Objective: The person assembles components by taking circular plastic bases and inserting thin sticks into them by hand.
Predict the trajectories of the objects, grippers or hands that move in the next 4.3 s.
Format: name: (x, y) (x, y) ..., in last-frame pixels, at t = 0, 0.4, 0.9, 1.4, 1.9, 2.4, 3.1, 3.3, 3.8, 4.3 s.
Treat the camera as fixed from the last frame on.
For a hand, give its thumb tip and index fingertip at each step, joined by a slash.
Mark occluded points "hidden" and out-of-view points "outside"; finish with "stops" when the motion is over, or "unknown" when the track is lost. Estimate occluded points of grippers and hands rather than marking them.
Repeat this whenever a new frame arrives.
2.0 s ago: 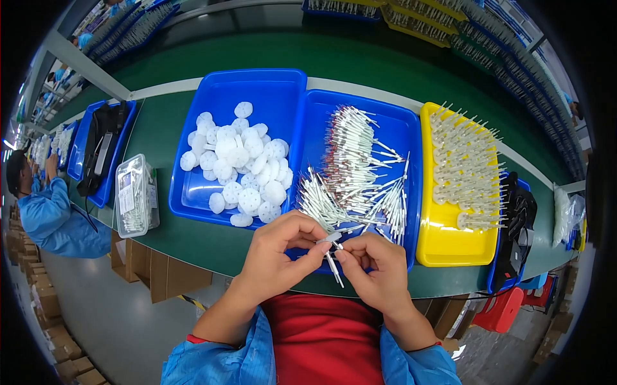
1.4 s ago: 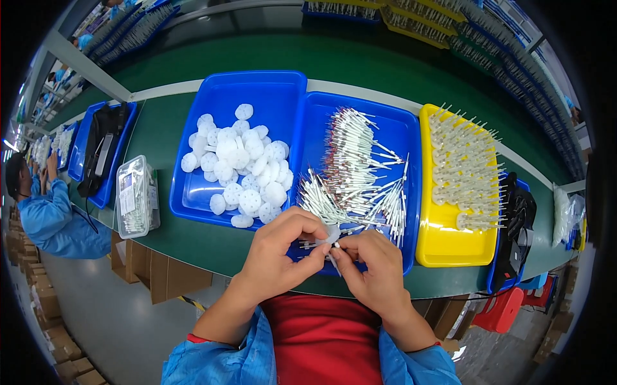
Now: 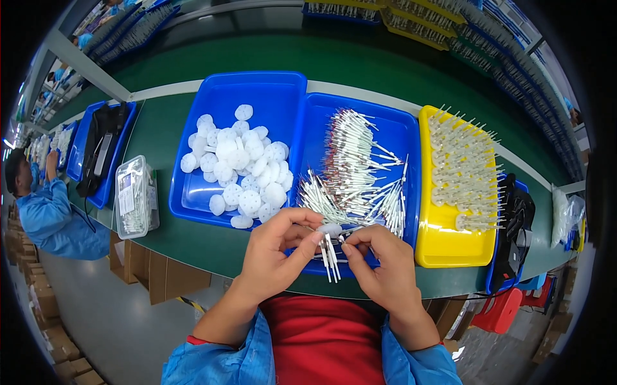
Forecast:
white perforated plastic disc: (330, 229) (329, 228) (330, 233) (328, 239) (329, 235) (327, 238) (316, 222) (310, 218) (313, 221) (322, 226)
thin white stick: hidden hidden hidden hidden hidden hidden hidden (338, 253) (347, 243) (343, 246)
left hand: (316, 237)/(319, 222) (316, 237)/(323, 222) (322, 246)/(328, 229) (327, 247)/(324, 236) (326, 249)/(323, 235) (323, 250)/(330, 231) (306, 228)/(307, 219) (300, 225)/(300, 214) (301, 227)/(305, 210) (307, 234)/(316, 220)
right hand: (346, 250)/(352, 241) (347, 253)/(347, 242) (342, 252)/(346, 242) (337, 256)/(342, 250) (334, 254)/(339, 247) (331, 257)/(336, 247) (334, 259)/(336, 250) (341, 257)/(346, 250) (350, 254)/(355, 247) (348, 255)/(345, 239)

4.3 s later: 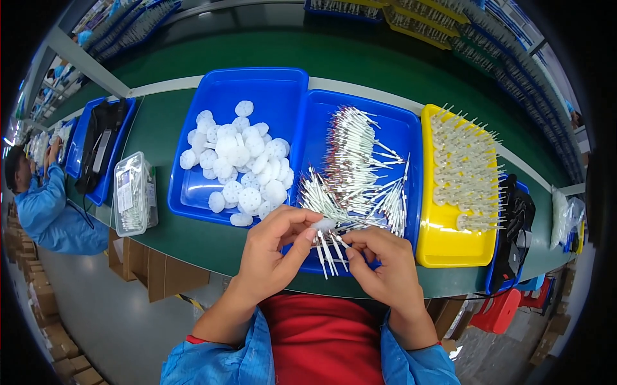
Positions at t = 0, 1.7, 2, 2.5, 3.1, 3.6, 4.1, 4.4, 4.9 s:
white perforated plastic disc: (323, 224) (328, 235) (328, 236) (331, 235) (332, 237) (342, 250) (458, 219) stops
white perforated plastic disc: hidden hidden hidden hidden hidden hidden hidden (258, 208) (323, 229)
thin white stick: hidden hidden hidden hidden hidden hidden (376, 249) (377, 250) (342, 239)
left hand: (308, 232)/(317, 218) (329, 246)/(323, 234) (330, 245)/(323, 235) (332, 252)/(326, 239) (331, 251)/(336, 233) (340, 255)/(336, 231) (267, 210)/(256, 187) (267, 206)/(262, 196) (316, 238)/(315, 217)
right hand: (349, 254)/(346, 238) (336, 253)/(343, 247) (338, 252)/(343, 246) (338, 255)/(344, 244) (339, 257)/(345, 246) (347, 266)/(346, 243) (463, 225)/(481, 208) (379, 250)/(383, 240) (340, 249)/(347, 240)

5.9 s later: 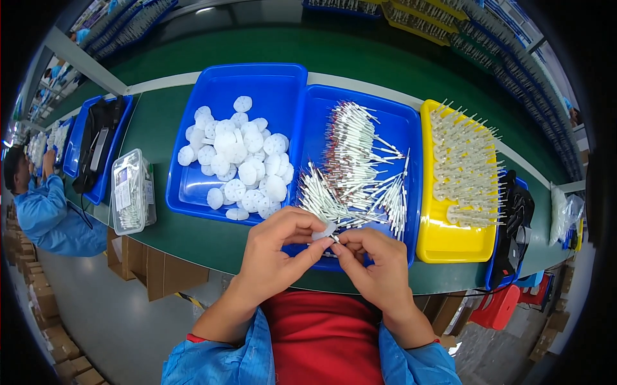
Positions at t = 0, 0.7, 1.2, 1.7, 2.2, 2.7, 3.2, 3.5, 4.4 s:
white perforated plastic disc: (324, 231) (326, 230) (323, 234) (302, 212) (322, 220) (320, 224) (318, 234) stops
thin white stick: (337, 241) (335, 242) (331, 244) (312, 240) (327, 248) (324, 252) (325, 264) (320, 264) hidden
thin white stick: hidden hidden hidden (330, 250) (335, 234) (337, 237) (329, 243) (326, 243) (323, 244)
left hand: (324, 243)/(322, 227) (324, 245)/(321, 228) (321, 245)/(327, 225) (292, 219)/(290, 210) (309, 230)/(314, 211) (309, 236)/(314, 221) (314, 244)/(312, 231) (313, 242)/(311, 233) (313, 246)/(321, 226)
right hand: (336, 249)/(340, 240) (332, 251)/(338, 242) (329, 253)/(334, 242) (329, 250)/(330, 243) (335, 242)/(338, 232) (337, 245)/(339, 238) (328, 252)/(332, 248) (329, 249)/(332, 244) (323, 252)/(328, 241)

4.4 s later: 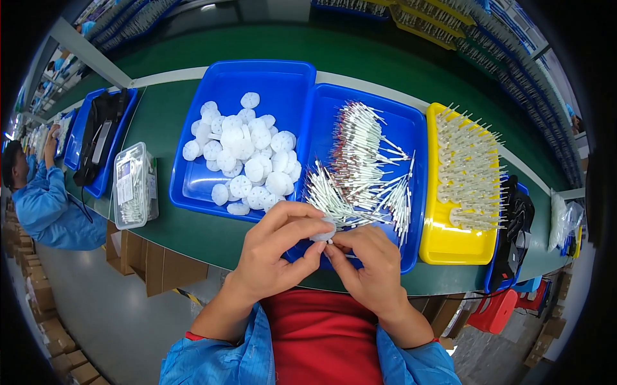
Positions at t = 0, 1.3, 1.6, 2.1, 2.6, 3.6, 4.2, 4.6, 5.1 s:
white perforated plastic disc: (324, 231) (323, 224) (323, 223) (325, 225) (323, 232) (321, 226) (307, 207) (322, 216) (324, 220)
left hand: (318, 244)/(327, 225) (308, 231)/(314, 212) (310, 233)/(319, 216) (314, 239)/(321, 223) (321, 241)/(318, 230) (317, 239)/(322, 220) (297, 217)/(298, 202) (309, 223)/(313, 204) (314, 231)/(323, 214)
right hand: (328, 251)/(333, 240) (340, 244)/(342, 236) (346, 245)/(346, 239) (339, 245)/(341, 237) (333, 249)/(337, 244) (330, 249)/(333, 236) (350, 244)/(355, 237) (346, 246)/(343, 230) (347, 251)/(345, 232)

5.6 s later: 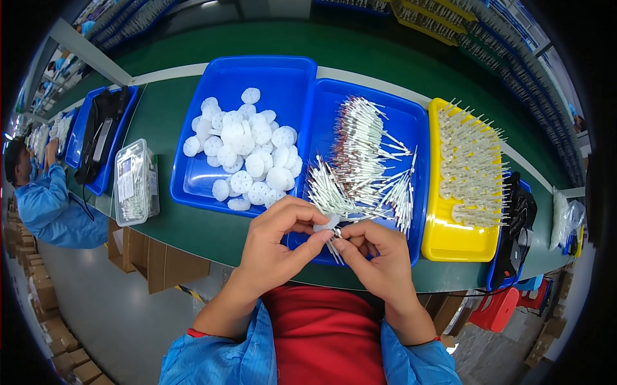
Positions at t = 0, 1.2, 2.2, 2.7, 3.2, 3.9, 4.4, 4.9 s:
white perforated plastic disc: (327, 223) (331, 229) (313, 207) (326, 216) (326, 217) (332, 227) (336, 231) (340, 244)
thin white stick: hidden hidden (341, 230) (344, 229) (343, 230) (343, 236) (347, 237) (346, 256)
left hand: (324, 234)/(325, 219) (325, 242)/(335, 223) (300, 213)/(300, 197) (313, 224)/(319, 208) (314, 227)/(321, 212) (331, 238)/(328, 223) (334, 240)/(332, 228) (336, 257)/(338, 239)
right hand: (337, 244)/(339, 237) (336, 249)/(338, 236) (344, 240)/(349, 231) (345, 236)/(351, 230) (343, 238)/(348, 232) (341, 245)/(348, 239) (344, 244)/(350, 239) (343, 262)/(352, 255)

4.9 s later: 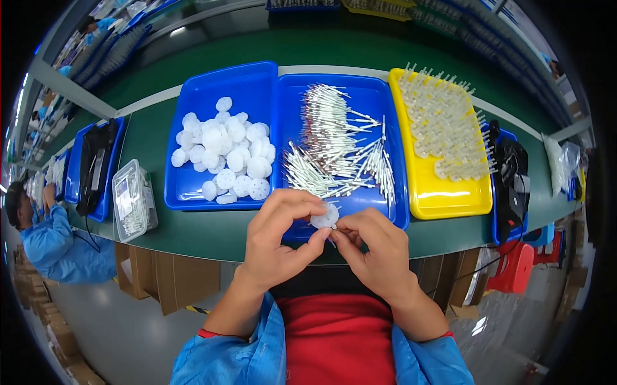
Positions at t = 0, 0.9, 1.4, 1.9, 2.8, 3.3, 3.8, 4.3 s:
white perforated plastic disc: (324, 216) (323, 208) (435, 173) hidden hidden hidden hidden hidden
yellow tray of assembled parts: (443, 144) (443, 144) (443, 144) (439, 128) stops
handful of white plastic discs: hidden hidden hidden hidden (211, 142) (220, 139) (240, 160) (254, 156)
left hand: (324, 230)/(320, 210) (319, 214)/(313, 197) (249, 189)/(233, 160) (248, 191)/(234, 174) (228, 132)/(202, 119) (232, 135)/(214, 125) (251, 154)/(244, 141) (258, 164)/(260, 140)
right hand: (333, 236)/(339, 226) (341, 227)/(332, 204) (425, 189)/(440, 163) (420, 179)/(424, 176) (282, 250)/(270, 225) (280, 246)/(268, 224) (329, 223)/(323, 205) (338, 222)/(337, 210)

